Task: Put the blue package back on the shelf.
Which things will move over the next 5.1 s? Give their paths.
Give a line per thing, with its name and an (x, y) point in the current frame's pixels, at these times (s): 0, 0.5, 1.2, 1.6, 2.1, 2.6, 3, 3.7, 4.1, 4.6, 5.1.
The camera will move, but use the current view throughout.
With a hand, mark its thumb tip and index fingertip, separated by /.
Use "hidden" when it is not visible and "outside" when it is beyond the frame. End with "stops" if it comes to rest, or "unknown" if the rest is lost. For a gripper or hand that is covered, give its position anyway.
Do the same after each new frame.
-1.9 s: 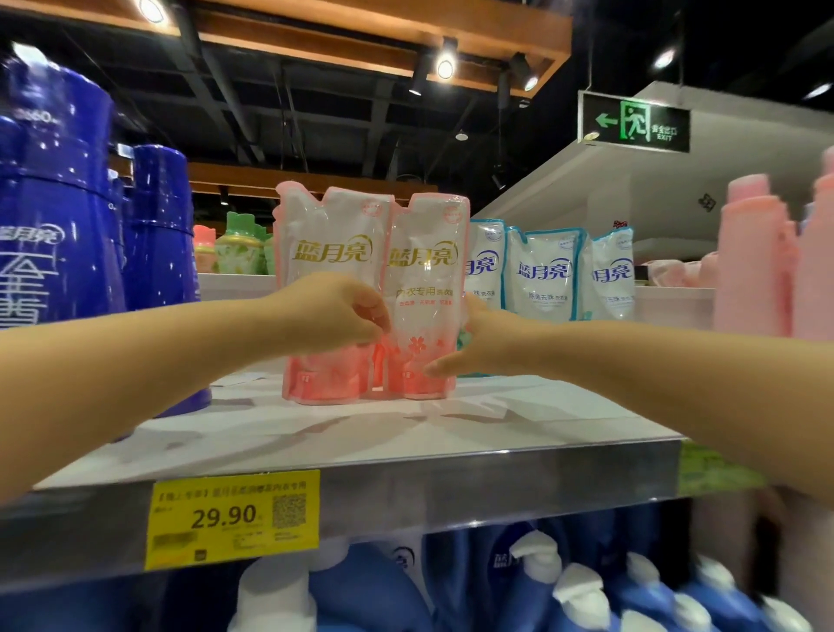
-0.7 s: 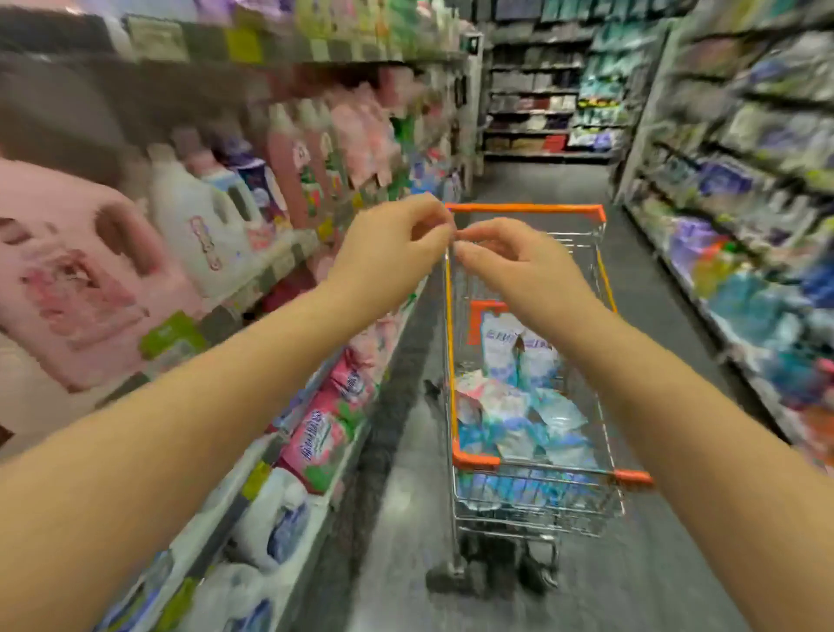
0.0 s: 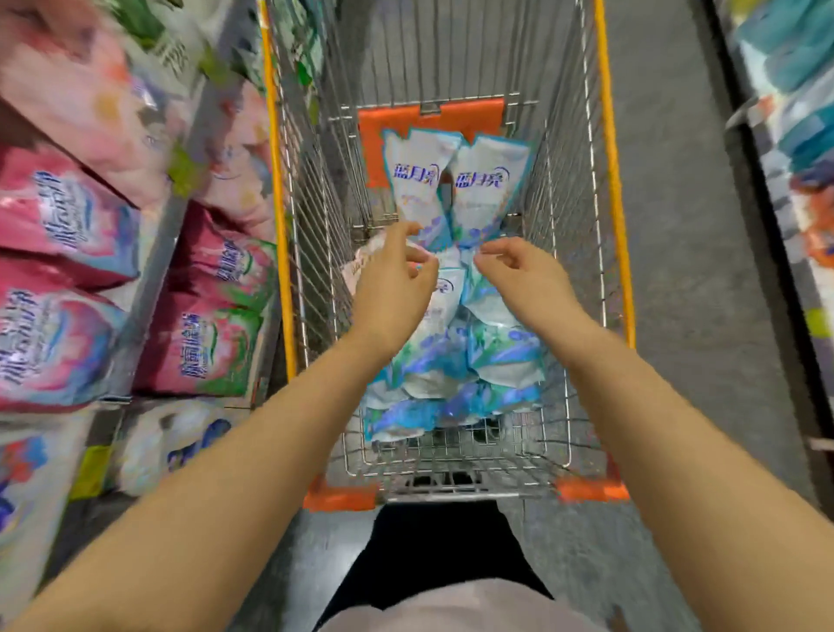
blue and white detergent pouch: (487, 295) (487, 295) (509, 296) (488, 272) (465, 260) outside hidden hidden hidden hidden hidden
left hand: (433, 254)/(422, 222) (483, 298)/(460, 277) (480, 251)/(518, 272) (490, 271)/(491, 259) (473, 265)/(474, 234) unknown
right hand: (472, 256)/(476, 250) (492, 291)/(482, 305) (499, 286)/(493, 302) (534, 324)/(521, 348) (480, 254)/(504, 241) unknown

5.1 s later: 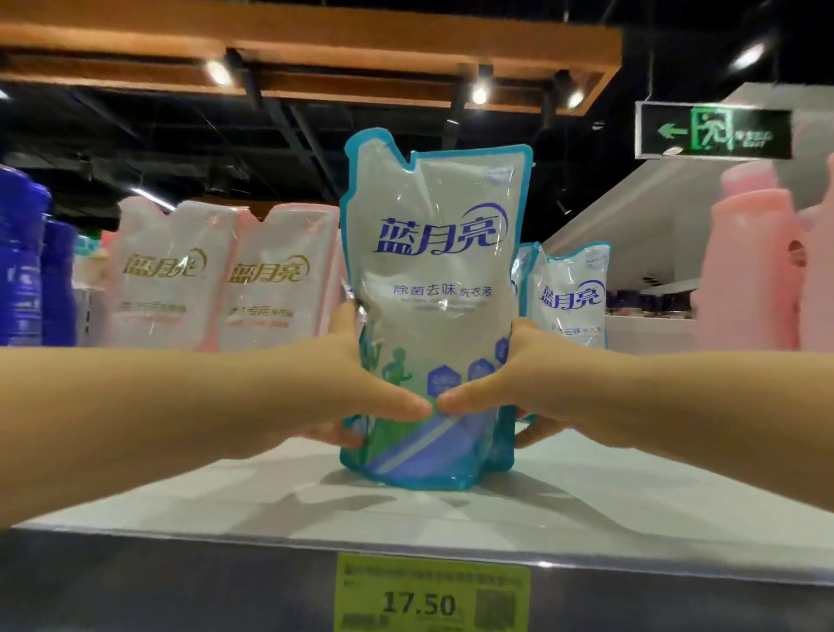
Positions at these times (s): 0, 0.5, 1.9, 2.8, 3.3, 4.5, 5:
blue and white detergent pouch: (434, 317) (410, 328) (393, 323) (397, 315) stops
left hand: (424, 420)/(385, 305) (406, 371)/(360, 315) (388, 357)/(336, 296) (566, 340)/(540, 267) unknown
right hand: (431, 409)/(470, 354) (401, 381)/(445, 341) (377, 375)/(422, 351) (478, 392)/(504, 323) unknown

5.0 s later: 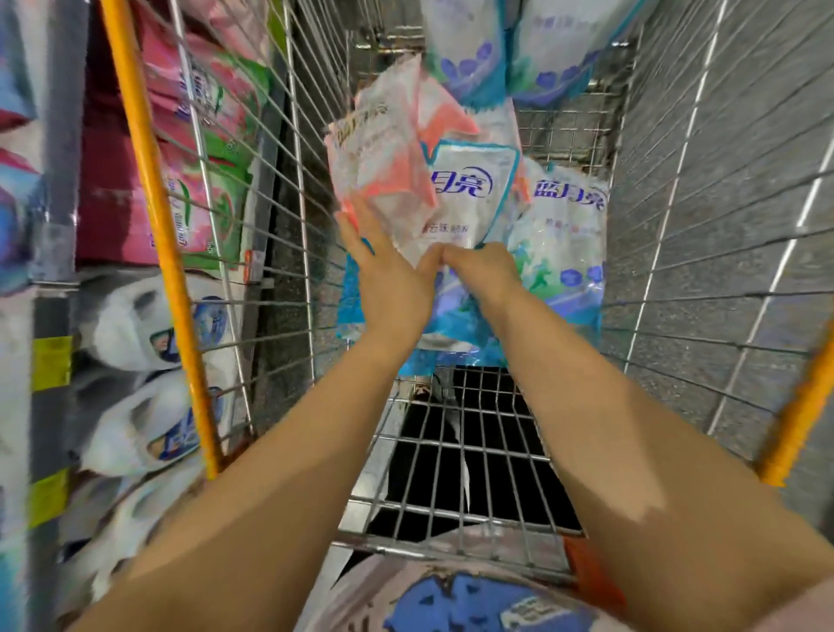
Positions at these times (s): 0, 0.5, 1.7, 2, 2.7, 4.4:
blue and white detergent pouch: (453, 228) (488, 294) hidden hidden hidden hidden
left hand: (444, 244)/(354, 195) (440, 247)/(427, 267) unknown
right hand: (438, 253)/(445, 261) (473, 292)/(479, 300) unknown

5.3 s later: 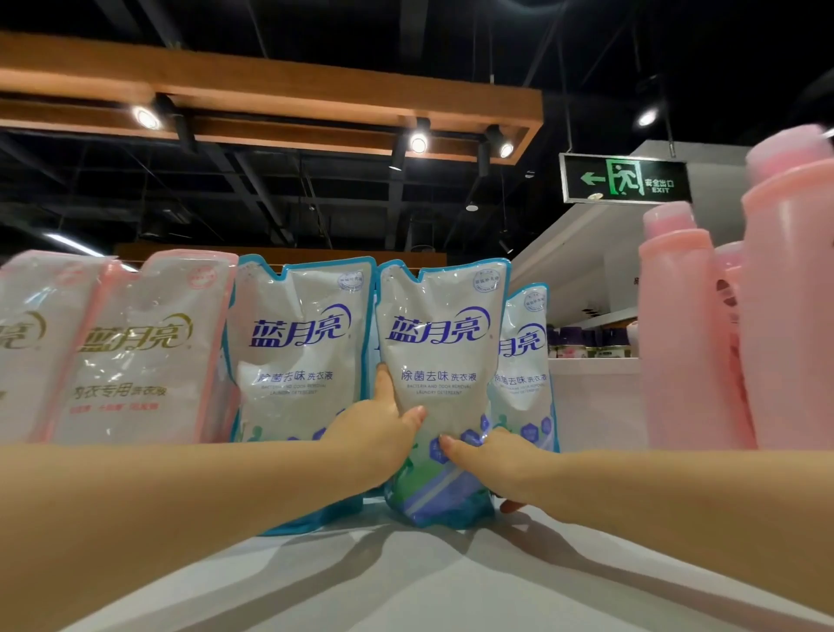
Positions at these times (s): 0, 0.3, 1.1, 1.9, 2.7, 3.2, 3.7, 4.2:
blue and white detergent pouch: (440, 391) (445, 391) (423, 394) (429, 393) (437, 388) (437, 388) (437, 388) hidden
left hand: (421, 404)/(381, 355) (423, 391)/(390, 348) (403, 461)/(379, 365) (408, 469)/(390, 362) (410, 464)/(408, 391) unknown
right hand: (436, 433)/(465, 453) (442, 416)/(462, 449) (422, 425)/(456, 435) (424, 465)/(454, 450) (461, 443)/(470, 442) unknown

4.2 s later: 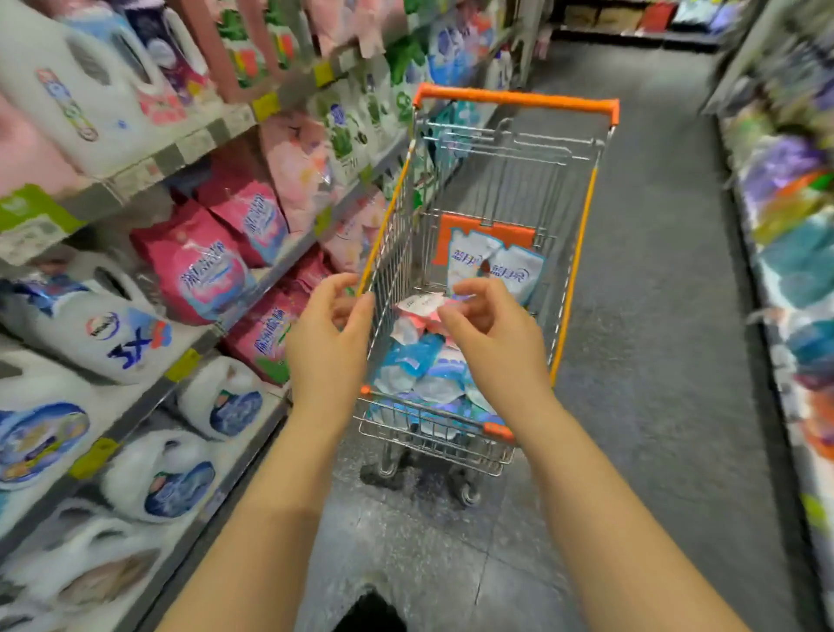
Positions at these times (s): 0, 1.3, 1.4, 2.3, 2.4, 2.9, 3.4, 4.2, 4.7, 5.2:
blue and white detergent pouch: hidden (500, 367) (500, 364) (528, 272) (540, 247) (624, 80) outside hidden hidden hidden
left hand: (367, 293)/(366, 278) (484, 363)/(467, 376) (486, 358)/(475, 368) (537, 254)/(541, 258) (547, 232)/(555, 232) (596, 106)/(611, 80) outside unknown
right hand: (439, 306)/(449, 294) (502, 378)/(518, 388) (504, 375)/(518, 387) (546, 278)/(517, 261) (556, 254)/(526, 236) (650, 72)/(602, 91) outside unknown

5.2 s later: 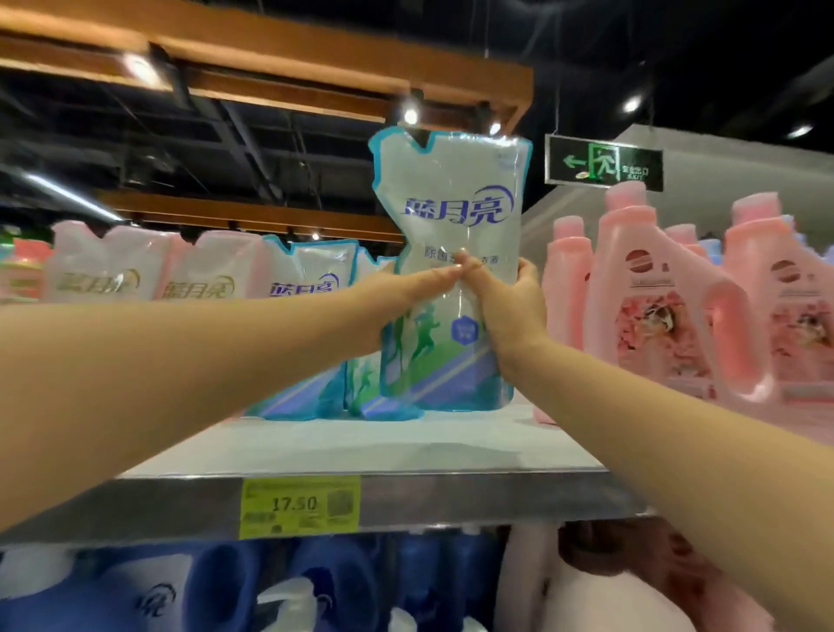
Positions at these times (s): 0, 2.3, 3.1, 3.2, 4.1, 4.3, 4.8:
blue and white detergent pouch: (369, 365) (369, 365) (369, 365) (369, 365) (380, 341) stops
blue and white detergent pouch: (450, 271) (465, 336) stops
left hand: (471, 272)/(456, 281) (459, 378)/(443, 321) (447, 313)/(446, 290) unknown
right hand: (451, 252)/(493, 255) (460, 365)/(500, 356) (471, 360)/(493, 366) unknown

